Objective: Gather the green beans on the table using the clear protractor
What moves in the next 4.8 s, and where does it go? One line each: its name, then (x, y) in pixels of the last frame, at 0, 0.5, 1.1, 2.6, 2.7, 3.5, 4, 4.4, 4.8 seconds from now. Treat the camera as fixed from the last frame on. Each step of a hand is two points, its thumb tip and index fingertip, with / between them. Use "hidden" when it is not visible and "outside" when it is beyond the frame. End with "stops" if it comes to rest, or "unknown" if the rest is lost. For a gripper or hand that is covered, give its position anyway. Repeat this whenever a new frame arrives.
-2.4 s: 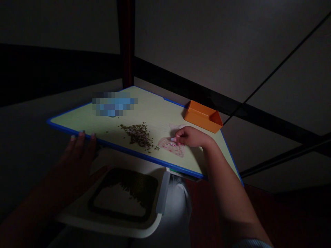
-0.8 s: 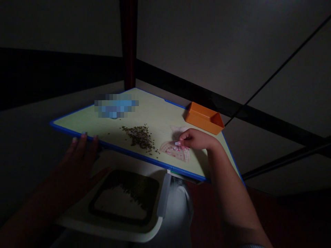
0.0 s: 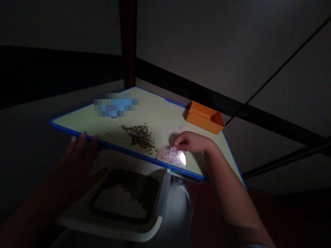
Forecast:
clear pink protractor: (171, 156) (171, 156) (172, 156) (169, 154) (168, 154) (167, 154) (166, 156) (164, 155) (164, 153)
right hand: (174, 150)/(179, 155) (174, 151)/(179, 155) (175, 151)/(180, 155) (170, 148)/(179, 152) (170, 148)/(179, 152) (167, 149)/(177, 152) (166, 150)/(175, 153) (165, 148)/(175, 152) (165, 146)/(175, 151)

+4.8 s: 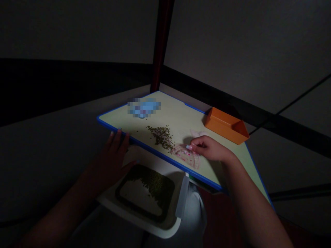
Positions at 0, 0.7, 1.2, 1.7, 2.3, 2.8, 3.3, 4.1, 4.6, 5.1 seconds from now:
clear pink protractor: (186, 156) (186, 156) (184, 156) (184, 158) (183, 156) (182, 157) (181, 158) (192, 155) (194, 150) (197, 157)
right hand: (188, 149)/(196, 154) (187, 150)/(196, 156) (185, 150)/(195, 155) (186, 151)/(196, 156) (185, 150)/(194, 155) (184, 151)/(193, 156) (182, 152)/(191, 157) (196, 150)/(200, 155) (195, 142)/(201, 150) (196, 150)/(201, 157)

